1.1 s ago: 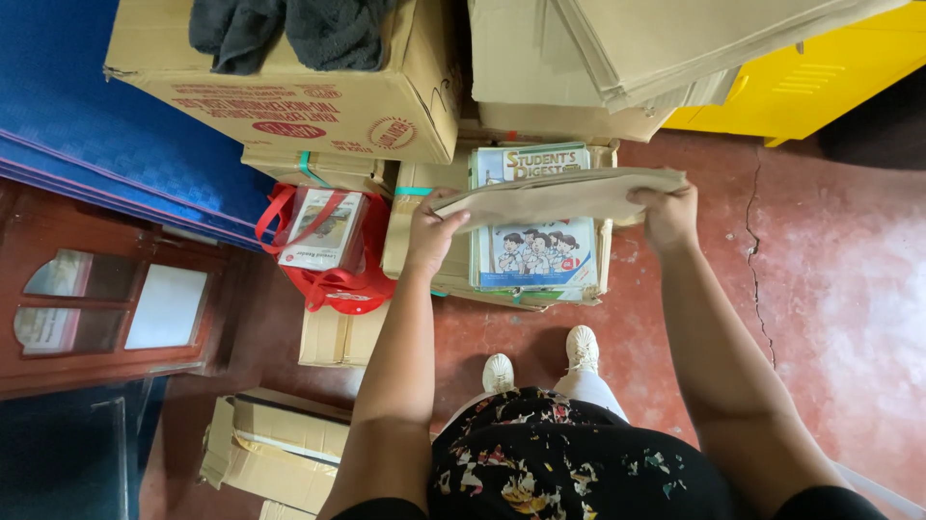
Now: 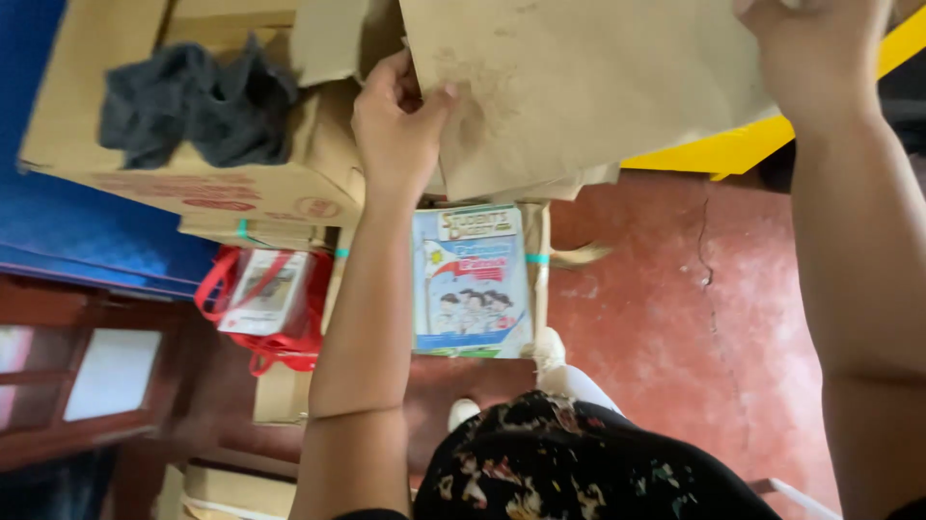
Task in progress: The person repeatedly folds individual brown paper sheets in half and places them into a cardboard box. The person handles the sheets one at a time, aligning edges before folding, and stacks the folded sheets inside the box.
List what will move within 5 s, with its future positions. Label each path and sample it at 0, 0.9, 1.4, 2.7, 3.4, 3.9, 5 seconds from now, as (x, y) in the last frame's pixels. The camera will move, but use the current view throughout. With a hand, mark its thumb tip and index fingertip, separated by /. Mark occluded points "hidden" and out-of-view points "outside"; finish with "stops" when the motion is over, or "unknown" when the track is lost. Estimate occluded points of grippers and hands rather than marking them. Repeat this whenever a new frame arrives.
thin bunch of brown paper sheets: (593, 79) (569, 84) (611, 89) hidden hidden hidden hidden
thick stack of brown paper sheets: (557, 185) (557, 185) (619, 104) (500, 243) (489, 277) (484, 268) (472, 246)
left hand: (447, 90)/(428, 54) (604, 72)/outside (596, 10)/(540, 20) (446, 244)/(417, 189) (405, 231)/(411, 199) (405, 236)/(428, 225) (461, 242)/(438, 234)
right hand: outside (632, 146)/(644, 98) (672, 186)/(698, 179) (560, 238)/(568, 213) (552, 290)/(548, 245) (529, 261)/(534, 228) (524, 296)/(525, 283)

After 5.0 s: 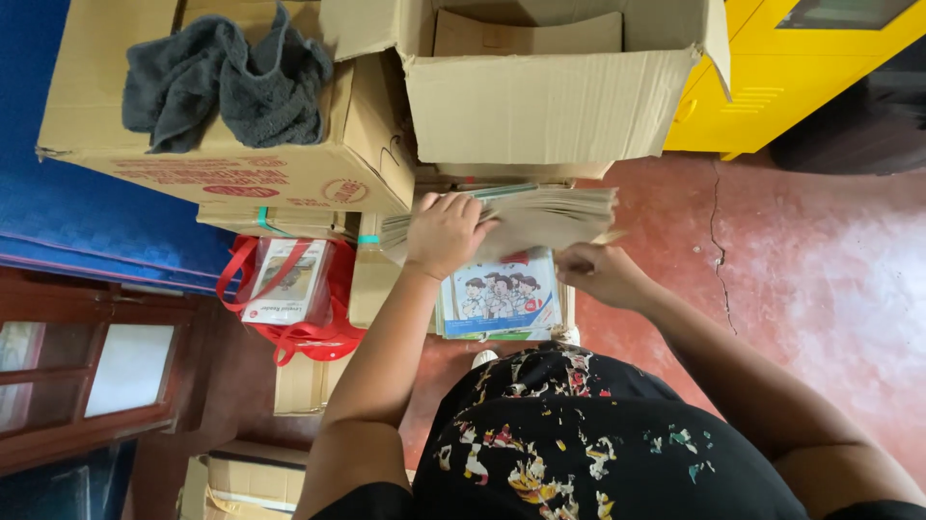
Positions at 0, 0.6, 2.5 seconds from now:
thick stack of brown paper sheets: (514, 222) (504, 217) outside
left hand: (496, 222)/(471, 216) (482, 237)/(474, 204) outside
right hand: (559, 277)/(559, 264) (531, 246)/(533, 171) outside

